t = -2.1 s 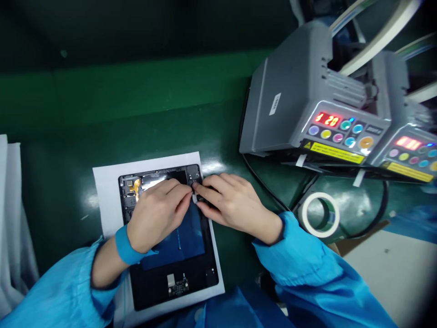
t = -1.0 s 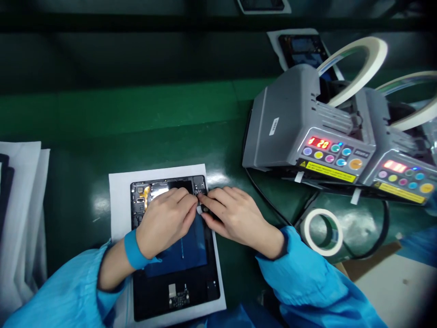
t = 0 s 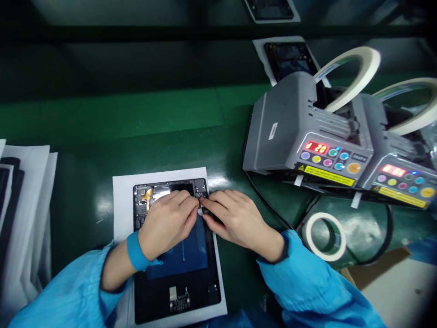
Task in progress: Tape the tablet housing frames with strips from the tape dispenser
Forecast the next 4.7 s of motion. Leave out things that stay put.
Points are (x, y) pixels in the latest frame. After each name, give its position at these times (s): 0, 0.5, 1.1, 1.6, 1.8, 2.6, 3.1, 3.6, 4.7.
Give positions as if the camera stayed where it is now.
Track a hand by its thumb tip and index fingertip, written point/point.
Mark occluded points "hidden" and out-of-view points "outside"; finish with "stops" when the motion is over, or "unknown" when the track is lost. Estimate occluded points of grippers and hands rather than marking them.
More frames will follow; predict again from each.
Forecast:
short white tape strip: (200, 210) (200, 211) (201, 210) (200, 210) (201, 210) (204, 209) (203, 209) (202, 212) (203, 197)
right hand: (205, 214)/(201, 201) (204, 214)/(201, 203) (205, 214)/(201, 201) (205, 214)/(201, 202) (205, 214)/(202, 202) (206, 213)/(202, 199) (207, 213)/(203, 200) (205, 215)/(201, 201) (208, 200)/(207, 195)

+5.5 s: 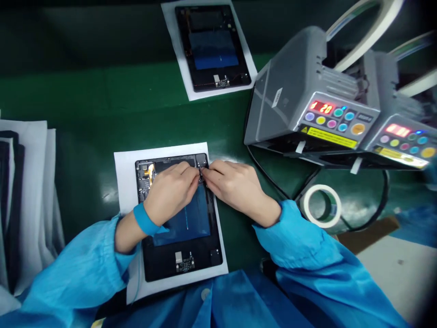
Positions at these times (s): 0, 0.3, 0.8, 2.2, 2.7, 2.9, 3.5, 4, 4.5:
short white tape strip: (202, 171) outside stops
long white tape strip: (356, 165) (356, 165) (366, 161) (134, 173) (131, 174) (130, 175) (129, 174) (139, 170) (147, 168)
left hand: (197, 177)/(195, 179) (201, 174)/(199, 174) (201, 174)/(198, 174) (145, 203)/(150, 182) (145, 201)/(152, 181) (144, 201)/(152, 182) (143, 202)/(150, 184) (143, 199)/(150, 182) (141, 194)/(144, 177)
right hand: (206, 176)/(204, 173) (233, 199)/(226, 183) (358, 170)/(360, 159) (153, 172)/(152, 167) (151, 173)/(154, 169) (151, 175)/(154, 172) (152, 180)/(154, 175) (151, 179)/(148, 168) (158, 189)/(151, 178)

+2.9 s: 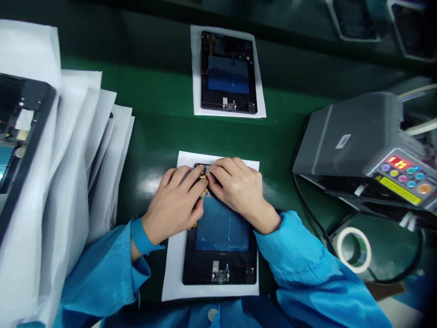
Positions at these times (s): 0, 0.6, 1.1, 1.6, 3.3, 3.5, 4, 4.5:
black tablet housing frame with white liner sheet: (228, 72) (228, 72) (228, 72) (228, 72) (154, 63) (159, 72) (184, 130) (226, 213)
long white tape strip: (208, 169) (207, 168) (210, 167) (212, 166) outside stops
left hand: (200, 197)/(207, 181) (198, 197)/(205, 182) (199, 195)/(206, 180) (201, 190)/(207, 174) (176, 319)/(183, 301) (180, 298)/(182, 285) (178, 287)/(172, 283) (202, 284)/(203, 279)
right hand: (211, 174)/(211, 172) (210, 179)/(209, 174) (210, 178)/(206, 166) (217, 189)/(209, 177) (180, 121)/(178, 110) (169, 110)/(171, 107) (210, 173)/(217, 178) (252, 269)/(252, 248)

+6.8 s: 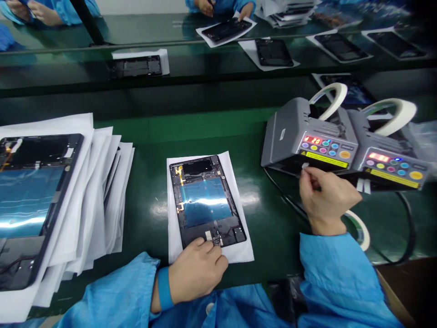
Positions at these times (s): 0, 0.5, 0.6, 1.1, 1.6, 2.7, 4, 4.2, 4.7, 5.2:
short white tape strip: (305, 167) (290, 171) (289, 171) (293, 172) (257, 183) (224, 168) (222, 169) stops
left hand: (222, 267)/(217, 268) (224, 266)/(217, 267) (224, 266)/(217, 267) (225, 265)/(218, 266) (225, 267)/(217, 266) (222, 245)/(215, 255) (216, 171)/(214, 170) stops
right hand: (302, 173)/(302, 172) (295, 177)/(294, 177) (294, 177)/(293, 177) (297, 177)/(296, 174) (263, 186)/(259, 183) (229, 171)/(223, 166) (227, 169)/(222, 167) (226, 170)/(221, 166) stops

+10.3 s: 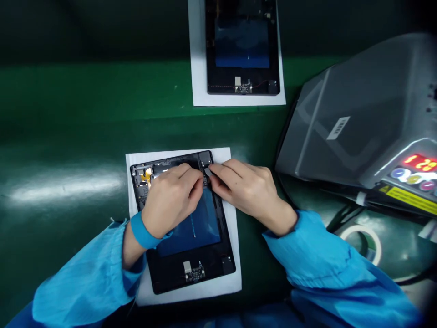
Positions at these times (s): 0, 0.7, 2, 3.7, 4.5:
long white tape strip: (436, 227) (436, 227) (436, 227) outside (145, 173)
left hand: (199, 179)/(200, 182) (200, 181)/(200, 183) (203, 178)/(201, 180) (175, 213)/(176, 203) (147, 209)/(148, 185)
right hand: (215, 175)/(212, 168) (216, 175)/(212, 171) (225, 218)/(224, 191) (406, 274)/(433, 273) (151, 176)/(150, 167)

